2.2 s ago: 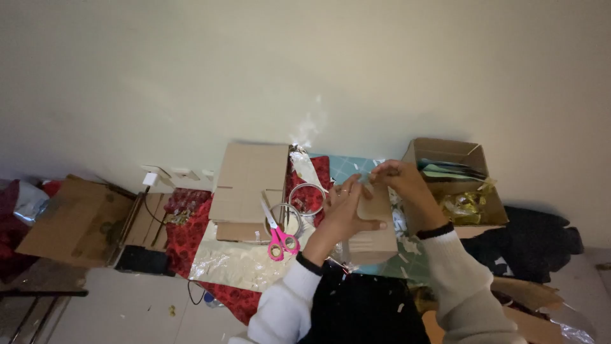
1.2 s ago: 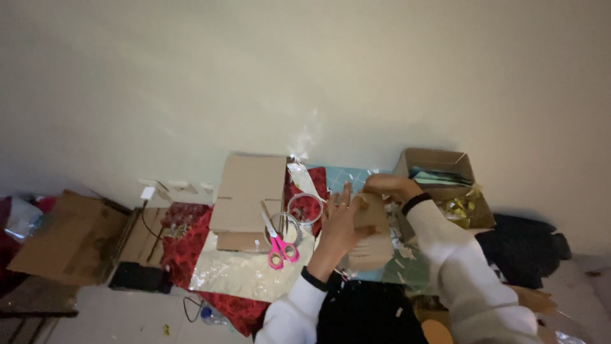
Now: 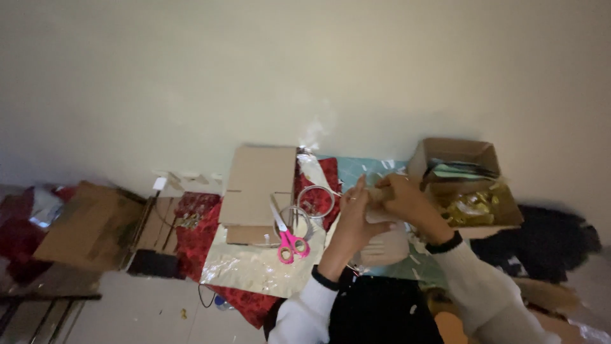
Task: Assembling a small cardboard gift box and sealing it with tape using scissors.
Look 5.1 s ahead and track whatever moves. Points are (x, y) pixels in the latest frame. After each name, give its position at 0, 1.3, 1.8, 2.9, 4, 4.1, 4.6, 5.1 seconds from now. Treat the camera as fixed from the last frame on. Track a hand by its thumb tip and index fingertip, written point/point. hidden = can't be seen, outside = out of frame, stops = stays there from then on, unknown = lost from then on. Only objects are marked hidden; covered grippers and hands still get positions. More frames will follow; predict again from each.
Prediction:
pink-handled scissors: (287, 236) (282, 237) (316, 255) (339, 245) (338, 252) stops
white tape roll: (292, 226) (292, 227) (300, 235) (315, 231) (314, 236) (315, 236) (319, 235) (311, 238)
left hand: (395, 231)/(377, 201) (278, 240)/(274, 228) (286, 237)/(299, 238) (306, 264)/(314, 264) (305, 262)/(316, 274) (305, 263)/(316, 278) (309, 270)/(317, 274) (312, 263)/(320, 275)
right hand: (388, 205)/(377, 188) (285, 258)/(293, 242) (295, 277)/(314, 212) (313, 264)/(328, 227) (306, 265)/(327, 230) (306, 266)/(330, 231) (311, 266)/(338, 226) (324, 285)/(318, 261)

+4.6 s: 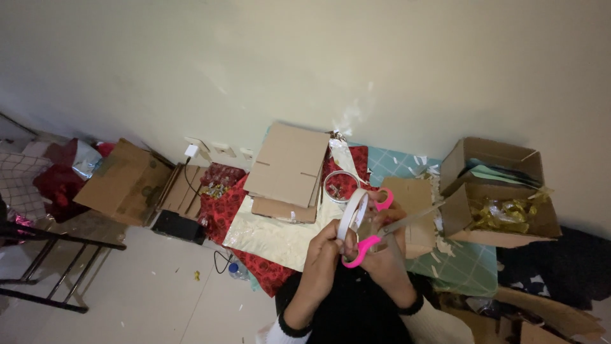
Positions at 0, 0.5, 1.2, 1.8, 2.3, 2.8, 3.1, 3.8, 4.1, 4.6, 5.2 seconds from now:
pink-handled scissors: (380, 231) (374, 236) (398, 217) (403, 210) stops
white tape roll: (352, 214) (346, 216) (366, 228) (373, 223) (374, 224) (373, 224) (373, 225) (373, 225) stops
left hand: (341, 245)/(350, 249) (346, 238)/(352, 250) (358, 253)/(367, 258) (362, 249)/(375, 246) (369, 246)/(372, 255) (362, 243)/(367, 259) (358, 248)/(368, 260) (362, 244)/(367, 260) (358, 245)/(363, 262) (362, 246)/(368, 259) (350, 245)/(358, 262)
right hand: (342, 242)/(375, 207) (351, 263)/(346, 240) (369, 228)/(369, 197) (402, 208)/(368, 209) (393, 204)/(374, 209) (402, 210)/(369, 211) (398, 206)/(369, 207) (402, 214)/(384, 209) (398, 211)/(370, 208) (398, 207)/(367, 211) (393, 210)/(370, 212)

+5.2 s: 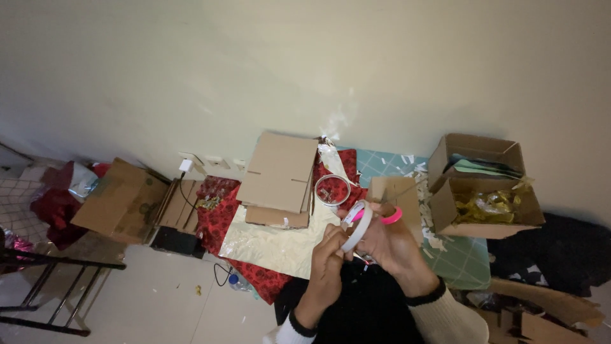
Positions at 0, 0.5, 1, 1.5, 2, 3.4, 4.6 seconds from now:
pink-handled scissors: (386, 209) (386, 210) (379, 210) (381, 229) (364, 234) (366, 233) (366, 228)
white tape roll: (356, 226) (356, 229) (352, 239) (337, 233) (333, 237) (335, 238) (348, 266)
left hand: (339, 246)/(348, 262) (341, 251)/(351, 266) (360, 273)/(359, 227) (357, 255)/(334, 202) (355, 256)/(333, 205) (356, 252)/(337, 214) (367, 269)/(361, 229)
right hand: (378, 208)/(357, 212) (379, 208)/(350, 211) (357, 209)/(344, 216) (373, 253)/(380, 227) (347, 242)/(350, 227) (347, 236)/(359, 224) (346, 236)/(356, 220)

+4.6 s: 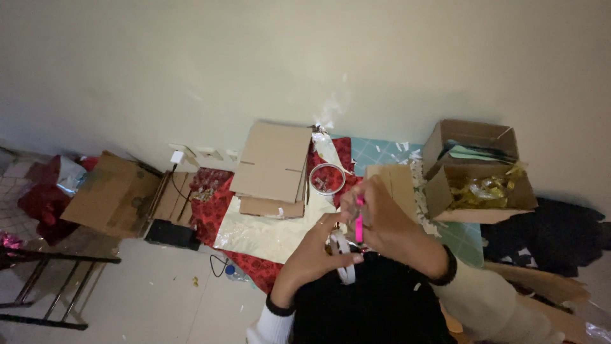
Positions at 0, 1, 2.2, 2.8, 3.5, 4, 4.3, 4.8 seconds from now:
pink-handled scissors: (360, 218) (381, 267) (313, 223) (314, 215) stops
white tape roll: (342, 256) (330, 272) (301, 211) stops
left hand: (362, 258)/(355, 218) (339, 289)/(351, 218) (309, 232)/(278, 183) (357, 254)/(352, 199) (395, 207)/(389, 187) (398, 213)/(388, 169) (397, 211)/(388, 169) (396, 214)/(387, 177)
right hand: (340, 226)/(350, 209) (407, 282)/(412, 274) (310, 234)/(318, 229) (337, 210)/(335, 211) (418, 172)/(415, 162) (414, 178)/(416, 169) (397, 174)/(400, 164) (388, 171)/(387, 159)

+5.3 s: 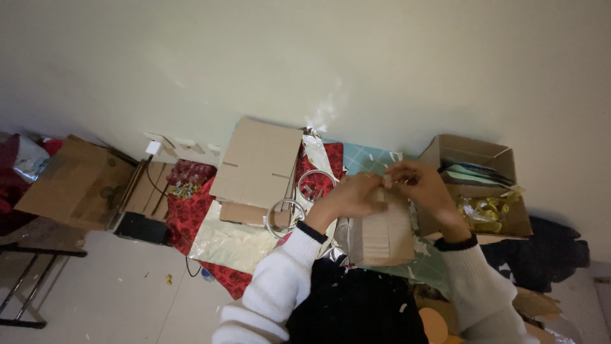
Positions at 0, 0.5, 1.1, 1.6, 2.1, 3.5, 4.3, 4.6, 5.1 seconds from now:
left hand: (391, 211)/(381, 190) (384, 203)/(386, 183) (383, 195)/(385, 176) (384, 194)/(379, 169) (387, 199)/(387, 186) (382, 185)/(383, 181) (377, 180)/(380, 183) stops
right hand: (390, 184)/(383, 169) (388, 173)/(388, 170) (383, 176)/(388, 170) (389, 176)/(391, 181) (395, 170)/(398, 170) (392, 187)/(383, 186) (389, 190)/(382, 188) (405, 183)/(393, 176) (412, 185)/(400, 180)

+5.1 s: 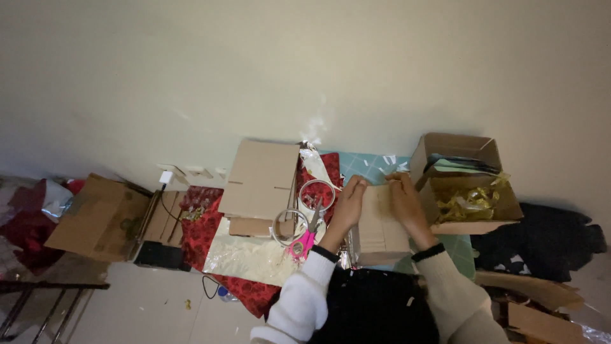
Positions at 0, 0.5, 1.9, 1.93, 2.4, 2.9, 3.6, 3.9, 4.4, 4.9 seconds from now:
pink-handled scissors: (308, 233) (308, 233) (308, 236) (307, 236) (314, 242) (349, 245) (359, 231) (361, 224) (362, 238) (365, 247)
white tape roll: (290, 226) (290, 226) (290, 226) (291, 226) (298, 227) (313, 230) (325, 240) (327, 240) (331, 252) (335, 262)
left hand: (362, 180)/(370, 185) (364, 180)/(370, 184) (274, 225)/(265, 222) (276, 227)/(269, 223) (299, 241)/(289, 230) (297, 234)/(304, 234) (329, 278)/(313, 221) (336, 268)/(321, 218) (348, 273)/(334, 225) (351, 286)/(342, 239)
right hand: (394, 181)/(385, 178) (388, 181)/(384, 177) (308, 252)/(310, 249) (307, 251)/(309, 247) (311, 255)/(320, 242) (321, 262)/(331, 230) (324, 253)/(329, 220) (331, 246)/(338, 211) (343, 248)/(344, 232) (343, 254)/(348, 245)

